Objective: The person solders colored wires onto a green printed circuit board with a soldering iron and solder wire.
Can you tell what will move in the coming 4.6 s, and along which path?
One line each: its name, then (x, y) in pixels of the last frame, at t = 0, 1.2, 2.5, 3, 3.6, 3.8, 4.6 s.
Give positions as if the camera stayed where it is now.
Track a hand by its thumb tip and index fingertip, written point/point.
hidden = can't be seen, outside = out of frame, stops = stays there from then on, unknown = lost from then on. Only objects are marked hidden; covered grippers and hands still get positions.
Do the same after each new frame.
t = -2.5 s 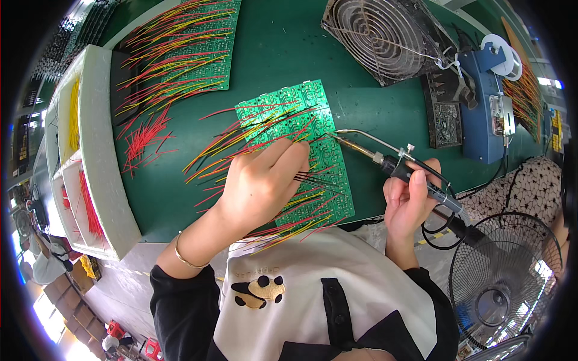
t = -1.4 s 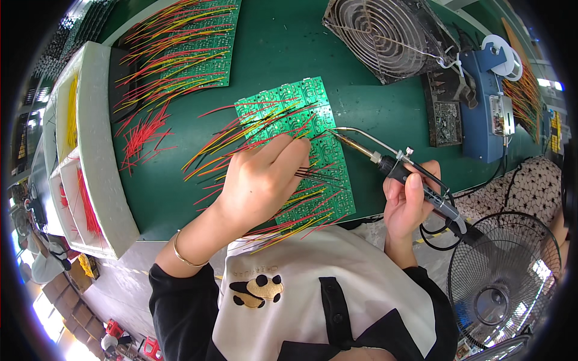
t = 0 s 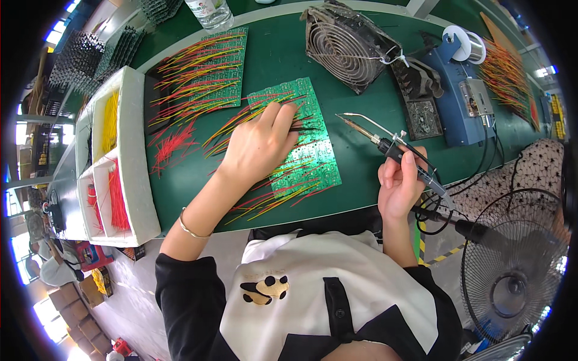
soldering iron with solder feed tube: (392, 150) (383, 166) (383, 164) stops
bunch of black wires: (303, 129) (312, 163) hidden (312, 160) (313, 160) (311, 157) (303, 149)
left hand: (289, 128)/(289, 114) (296, 160)/(303, 148) unknown
right hand: (411, 151)/(400, 154) (396, 169)/(394, 167) (396, 164)/(392, 164) (397, 164)/(392, 162) (400, 162)/(393, 160) stops

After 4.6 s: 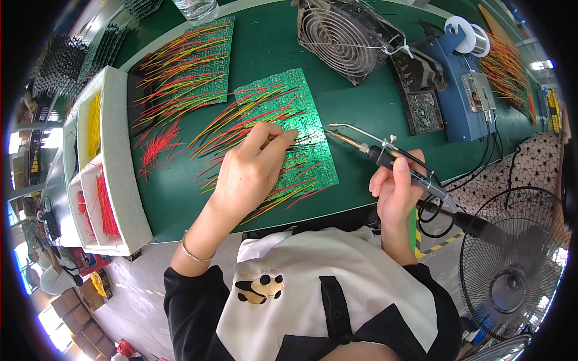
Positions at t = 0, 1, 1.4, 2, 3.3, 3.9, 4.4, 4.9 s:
soldering iron with solder feed tube: (384, 158) (379, 162) (380, 161) (402, 157) (389, 185) stops
bunch of black wires: (296, 147) (302, 156) (301, 155) (301, 178) (307, 206) stops
left hand: (275, 149)/(291, 135) (280, 154)/(300, 136) (279, 154)/(299, 136) (292, 180)/(297, 166) (294, 178)/(303, 169) stops
right hand: (402, 158)/(395, 160) (395, 163)/(390, 165) (399, 161)/(391, 164) (422, 165)/(410, 160) (405, 191)/(401, 184) (404, 187)/(398, 181) stops

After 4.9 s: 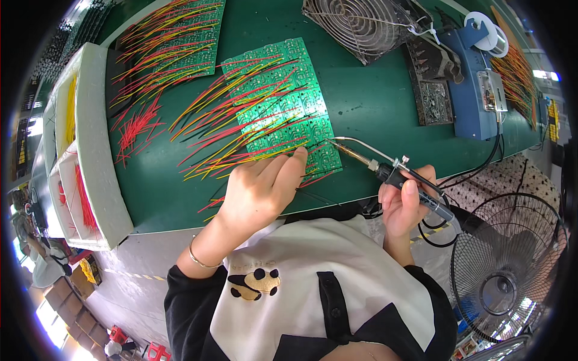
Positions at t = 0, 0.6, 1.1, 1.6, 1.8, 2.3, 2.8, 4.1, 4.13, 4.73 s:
soldering iron with solder feed tube: (392, 175) (393, 174) (395, 170) (396, 169) (403, 169) (423, 157) (435, 160) (402, 191) stops
bunch of black wires: (303, 191) (304, 191) (305, 191) (305, 190) (305, 190) (297, 185) (309, 214) (322, 193) stops
right hand: (412, 181)/(404, 175) (412, 181)/(406, 175) (414, 176)/(409, 172) (417, 173)/(412, 173) (424, 171)/(417, 172) (446, 164)/(432, 162) (453, 170)/(440, 157) (419, 193)/(416, 190) stops

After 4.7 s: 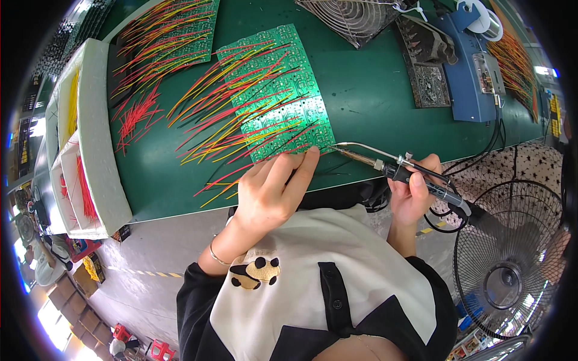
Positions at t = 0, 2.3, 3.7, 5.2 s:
left hand: (298, 165)/(313, 149) (296, 163)/(314, 148) (300, 164)/(313, 151) (312, 168)/(314, 156)

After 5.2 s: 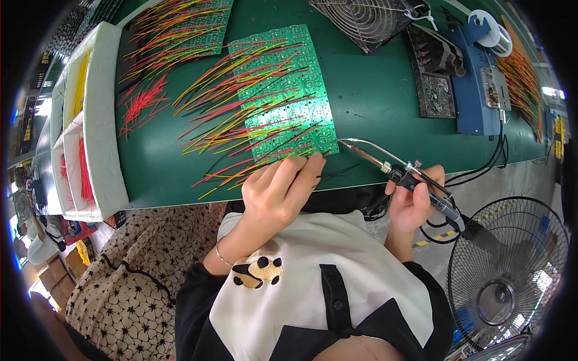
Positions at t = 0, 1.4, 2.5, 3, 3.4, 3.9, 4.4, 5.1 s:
soldering iron with solder feed tube: (403, 178) (397, 178) (397, 176) (401, 175) (398, 175) (397, 175) (413, 177) (433, 146)
bunch of black wires: (324, 178) (322, 177) (321, 177) (320, 177) (320, 176) (319, 176) (319, 178) (303, 207)
left hand: (312, 169)/(315, 156) (311, 163)/(314, 155) (307, 162)/(315, 156) (304, 162)/(314, 156) (304, 164)/(313, 156) (305, 162)/(313, 157) (303, 164)/(312, 158) (290, 165)/(289, 161)
right hand: (422, 184)/(418, 178) (418, 180)/(412, 178) (419, 173)/(415, 179) (425, 171)/(418, 178) (423, 171)/(418, 180) (420, 175)/(412, 177) (438, 173)/(426, 178) (445, 165)/(439, 151)

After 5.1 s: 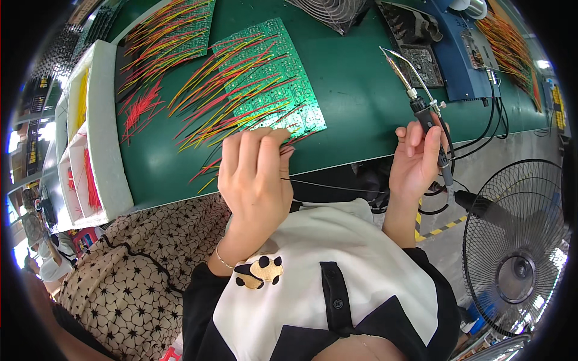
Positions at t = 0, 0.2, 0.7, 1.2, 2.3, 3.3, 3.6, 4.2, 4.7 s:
soldering iron with solder feed tube: (422, 112) (422, 112) (390, 170) (399, 179) (421, 114) (411, 109) (413, 118) (391, 129) (388, 128)
bunch of black wires: (298, 181) (279, 186) (343, 194) (361, 202) (80, 109) hidden hidden hidden hidden
left hand: (282, 143)/(280, 138) (262, 171)/(263, 175) (328, 202)/(328, 201) (355, 220)/(351, 211) (68, 112)/(65, 117) outside (284, 174)/(294, 171) (292, 144)/(307, 129) (292, 144)/(306, 127)
right hand: (436, 129)/(429, 116) (437, 130)/(427, 114) (389, 203)/(403, 173) (385, 189)/(405, 171) (414, 112)/(421, 102) (420, 122)/(414, 107) (421, 132)/(420, 122) (417, 123)/(404, 126) (413, 124)/(401, 128)

